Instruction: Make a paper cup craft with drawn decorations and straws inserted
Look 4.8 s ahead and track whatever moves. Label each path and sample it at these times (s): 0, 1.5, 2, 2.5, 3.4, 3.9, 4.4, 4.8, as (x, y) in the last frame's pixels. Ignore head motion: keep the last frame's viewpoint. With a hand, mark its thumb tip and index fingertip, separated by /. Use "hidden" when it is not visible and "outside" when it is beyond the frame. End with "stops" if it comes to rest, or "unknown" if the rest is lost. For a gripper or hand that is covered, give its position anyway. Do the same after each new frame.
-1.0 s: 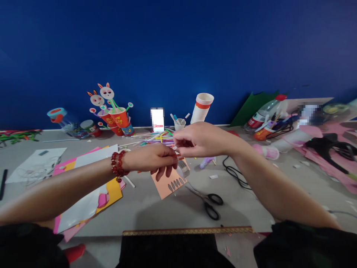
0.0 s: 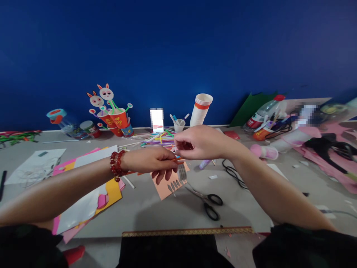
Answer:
left hand: (183, 165)/(174, 177) (182, 166)/(175, 178) (183, 163)/(175, 177) (180, 166)/(173, 179) (178, 163)/(172, 170) (175, 163)/(169, 170) (178, 168)/(172, 176) (179, 164)/(174, 172)
right hand: (182, 151)/(186, 151) (185, 161)/(184, 159) (185, 163)/(181, 162) (182, 165)/(181, 163) (180, 162)/(181, 161) (187, 160)/(184, 166) (180, 162)/(182, 169) (186, 165)/(185, 164)

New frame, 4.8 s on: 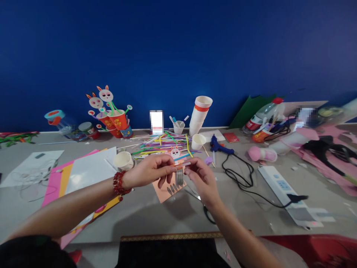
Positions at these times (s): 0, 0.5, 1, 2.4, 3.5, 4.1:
bundle of orange and pale straws: (161, 176) (163, 176) (161, 175) (161, 177) (165, 196) (162, 186)
roll of clear tape: (180, 177) (183, 177) (181, 175) (177, 167) (182, 163) (179, 157)
left hand: (179, 168)/(173, 175) (181, 167)/(178, 176) (178, 165)/(177, 170) (173, 169)/(172, 174) (175, 202)/(179, 200) (179, 187)/(172, 191)
right hand: (185, 168)/(184, 167) (185, 167)/(185, 169) (188, 163)/(187, 174) (183, 165)/(178, 172) (184, 165)/(182, 163) (179, 163)/(179, 158)

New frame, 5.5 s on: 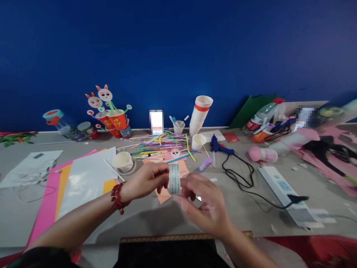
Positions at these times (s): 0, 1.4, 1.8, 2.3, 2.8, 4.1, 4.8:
roll of clear tape: (175, 179) (181, 196) (183, 194) (184, 192) (182, 193) (175, 189) (174, 189)
black-handled scissors: (201, 200) (201, 200) (201, 200) (201, 200) (201, 200) (201, 200) (211, 203)
left hand: (172, 177)/(171, 185) (174, 172)/(173, 177) (171, 173)/(170, 179) (171, 174)/(170, 180) (173, 176)/(170, 179) (174, 179)/(173, 181) (172, 176)/(174, 180)
right hand: (179, 197)/(175, 190) (177, 215)/(183, 199) (182, 213)/(187, 198) (183, 203)/(187, 196) (180, 202)/(186, 198) (182, 201)/(179, 190) (222, 209)/(222, 210)

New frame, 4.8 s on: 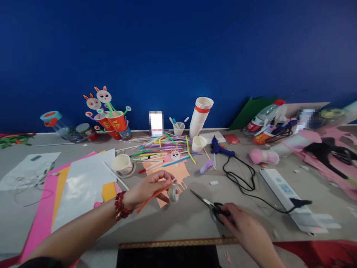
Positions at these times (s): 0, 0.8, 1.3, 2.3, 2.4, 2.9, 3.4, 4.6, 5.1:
bundle of orange and pale straws: (156, 195) (157, 199) (158, 205) (155, 201) (156, 200) (163, 205) (168, 208) (166, 205) (169, 206)
roll of clear tape: (174, 194) (176, 206) (178, 223) (175, 203) (178, 199) (188, 187) (179, 186) (179, 187) (183, 187)
black-handled scissors: (212, 206) (203, 202) (205, 199) (209, 194) (217, 188) (195, 188) (196, 189) stops
left hand: (171, 180)/(174, 184) (177, 187)/(175, 189) (181, 197)/(177, 199) (173, 185)/(172, 188) (173, 185)/(171, 188) (175, 185)/(176, 189) (173, 205)/(180, 206) (169, 205)/(175, 204) (172, 208)/(181, 209)
right hand: (223, 213)/(223, 213) (215, 209)/(211, 201) unknown

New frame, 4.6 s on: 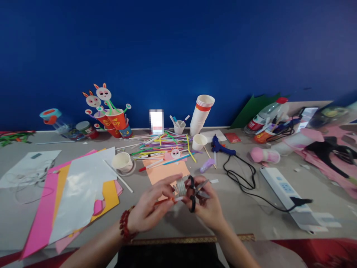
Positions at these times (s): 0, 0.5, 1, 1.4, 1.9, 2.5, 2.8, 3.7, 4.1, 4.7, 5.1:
bundle of orange and pale straws: (166, 204) (170, 205) (159, 199) (151, 194) (156, 194) (163, 202) (162, 205) (163, 200) (164, 195) (166, 195) (164, 188)
roll of clear tape: (181, 187) (184, 187) (192, 190) (218, 196) (220, 192) stops
black-handled scissors: (195, 191) (198, 190) (198, 196) (212, 199) (210, 204) stops
left hand: (170, 203)/(176, 203) (173, 206)/(182, 208) unknown
right hand: (181, 199)/(190, 187) (184, 200)/(192, 188) (200, 204)/(200, 194) (223, 207)/(219, 197) (216, 211)/(217, 212) (188, 189)/(184, 181) (177, 183)/(174, 184) (174, 177)/(175, 170) (173, 175)/(174, 173) (173, 174)/(178, 179) (168, 168)/(173, 175)

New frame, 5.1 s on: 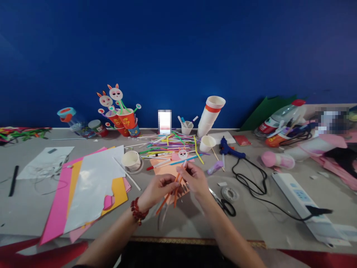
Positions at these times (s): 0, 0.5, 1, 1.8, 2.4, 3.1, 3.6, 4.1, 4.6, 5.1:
bundle of orange and pale straws: (173, 188) (175, 188) (189, 181) (221, 181) (205, 185) (205, 184) (203, 183) (189, 187) (190, 201) (208, 194)
white paper cup with holes: (132, 160) (132, 160) (131, 162) (167, 191) (174, 197) (173, 197) (174, 196) (175, 196) (174, 195) (170, 193)
left hand: (182, 184)/(183, 187) (182, 187)/(181, 189) (145, 169)/(136, 154) (166, 206)/(171, 175) (170, 214)/(178, 178) (170, 213)/(178, 180) (171, 212)/(178, 178) (171, 213)/(178, 177) (172, 213)/(177, 177) (169, 214)/(171, 175)
right hand: (178, 168)/(182, 176) (178, 169)/(178, 174) (197, 164)/(194, 166) (239, 176)/(232, 174) (210, 183)/(206, 179) (211, 181)/(207, 177) (209, 180)/(205, 176) (193, 188)/(189, 186) (182, 197)/(171, 195) (189, 189)/(184, 192)

